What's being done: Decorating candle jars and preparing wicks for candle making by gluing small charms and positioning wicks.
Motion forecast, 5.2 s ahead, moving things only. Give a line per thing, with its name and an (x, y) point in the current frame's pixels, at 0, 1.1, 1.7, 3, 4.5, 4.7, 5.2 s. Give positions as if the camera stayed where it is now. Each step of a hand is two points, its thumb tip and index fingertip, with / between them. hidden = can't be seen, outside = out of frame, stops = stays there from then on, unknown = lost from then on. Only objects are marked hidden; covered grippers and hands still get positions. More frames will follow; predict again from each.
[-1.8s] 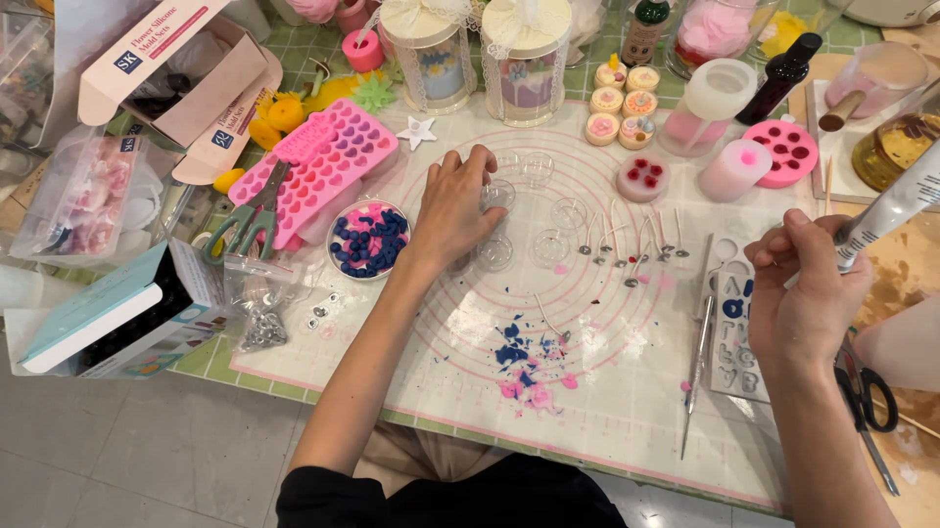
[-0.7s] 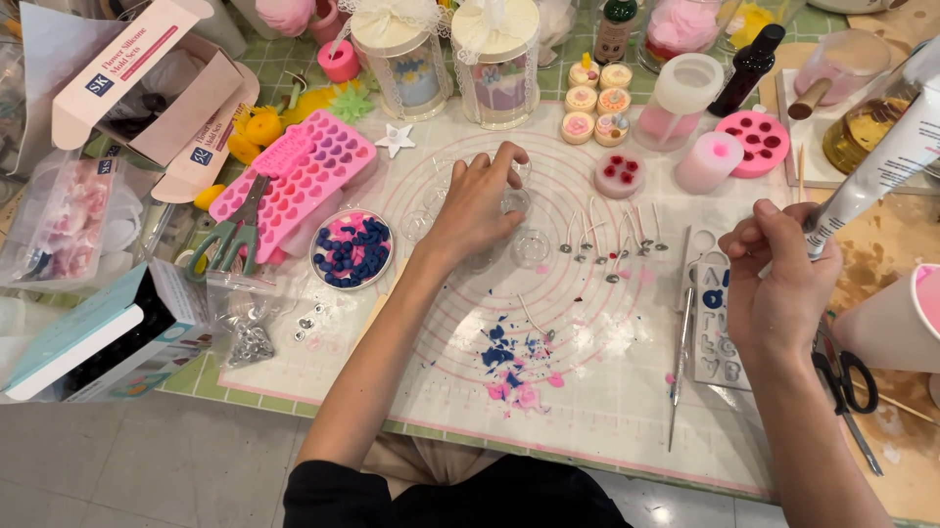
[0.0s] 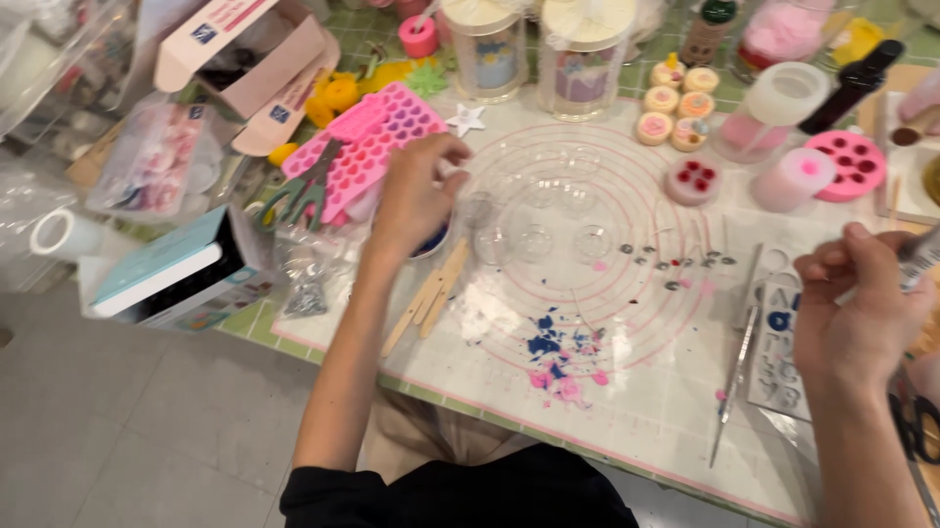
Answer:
silver glue tube: (922, 255) (906, 244) (918, 235) (929, 218) (915, 235) (913, 236) (919, 228)
wooden wick holder stick: (416, 305) (416, 301) (502, 126) (552, 150) (545, 146) stops
left hand: (462, 181)/(464, 156) (411, 308)/(400, 300) (488, 132)/(493, 124) (551, 146)/(559, 123) (480, 208)/(475, 186) (476, 205)/(474, 185) (530, 255)/(535, 204)
right hand: (853, 232)/(880, 248) (827, 238)/(845, 272) stops

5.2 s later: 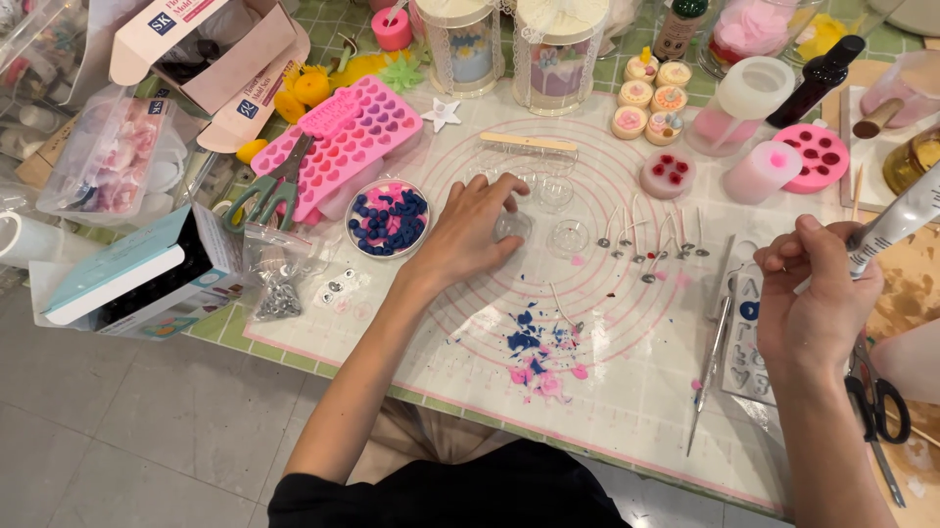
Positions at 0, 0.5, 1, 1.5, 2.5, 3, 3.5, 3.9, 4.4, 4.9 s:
silver glue tube: (897, 219) (900, 218) (901, 218) (915, 207) (899, 221) (903, 214) (924, 195) (905, 178) (636, 242) (559, 159)
clear tealight cup: (511, 229) (509, 209) stops
clear tealight cup: (568, 236) (568, 236) (568, 236) (572, 235) (546, 215) stops
clear tealight cup: (472, 242) (472, 242) (472, 242) (472, 242) (471, 237) (441, 193) (448, 156) (450, 157) hidden hidden
left hand: (518, 250)/(523, 199) (483, 208)/(485, 180) (460, 205)/(467, 181) (578, 259)/(575, 200) (486, 240)/(470, 182) (460, 218)/(439, 153) (450, 169)/(440, 106) (454, 179)/(448, 118) (602, 310)/(597, 233) (537, 169)/(550, 140)
right hand: (805, 230)/(820, 261) (808, 227)/(821, 263) (807, 225)/(819, 256) (809, 226)/(823, 251) (809, 229)/(823, 259) (808, 227)/(819, 262) (810, 225)/(827, 241) (787, 228)/(805, 244) (628, 292)/(638, 272) (738, 227)/(657, 228)

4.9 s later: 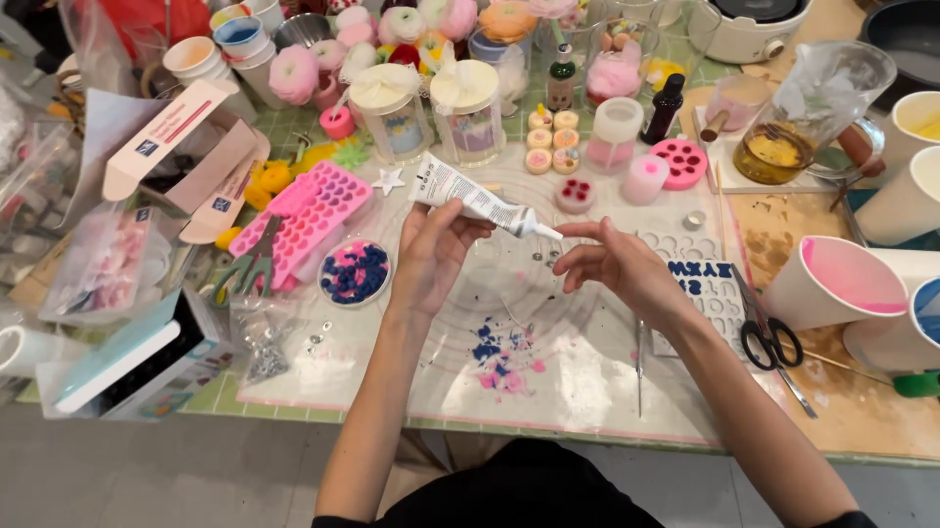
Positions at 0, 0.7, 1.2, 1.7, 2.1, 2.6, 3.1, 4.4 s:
silver glue tube: (470, 197) (460, 173) (345, 185) (384, 174) (383, 176) (388, 169) (403, 169) (408, 194)
white glue cap: (548, 232) (513, 195) (519, 211) (565, 284) stops
candle wick with metal tab: (538, 255) (538, 255) (538, 255) (538, 255) (535, 255) (535, 261) (518, 234) (489, 277)
left hand: (454, 205)/(461, 185) (459, 162)/(464, 155) (316, 170)/(324, 171) (361, 158)/(373, 151) (365, 160)/(375, 154) (389, 163)/(388, 151) (414, 167)/(402, 150) (404, 179)/(425, 202)
right hand: (608, 219)/(558, 235) (522, 205)/(521, 214) (537, 230)/(537, 223) (570, 275)/(567, 259) (527, 249)/(543, 245) (528, 261)/(539, 251) (515, 223)/(505, 221) (488, 271)/(478, 271)

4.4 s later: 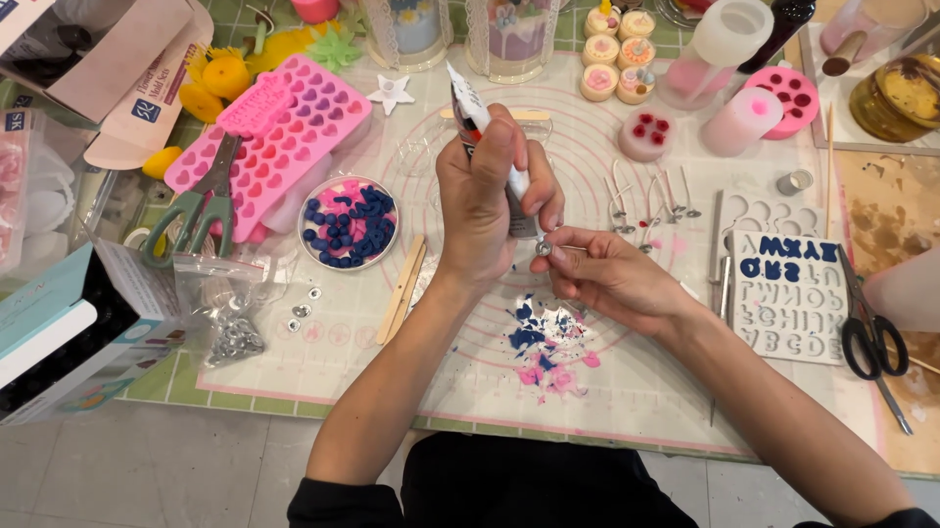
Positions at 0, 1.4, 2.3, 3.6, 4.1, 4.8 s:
silver glue tube: (492, 147) (492, 154) (496, 156) (500, 155) (449, 157) (392, 127)
candle wick with metal tab: (543, 246) (544, 255) (548, 253) (545, 253) (563, 231) (528, 101)
left hand: (496, 124)/(512, 160) (514, 119)/(510, 186) (524, 123)/(515, 183) (534, 126)/(525, 179) (404, 94)/(443, 154) (341, 63)/(381, 123)
right hand: (559, 250)/(544, 248) (556, 255)/(542, 253) (560, 257)/(545, 256) (560, 255)/(544, 257) (581, 234)/(566, 235) (549, 99)/(548, 101)

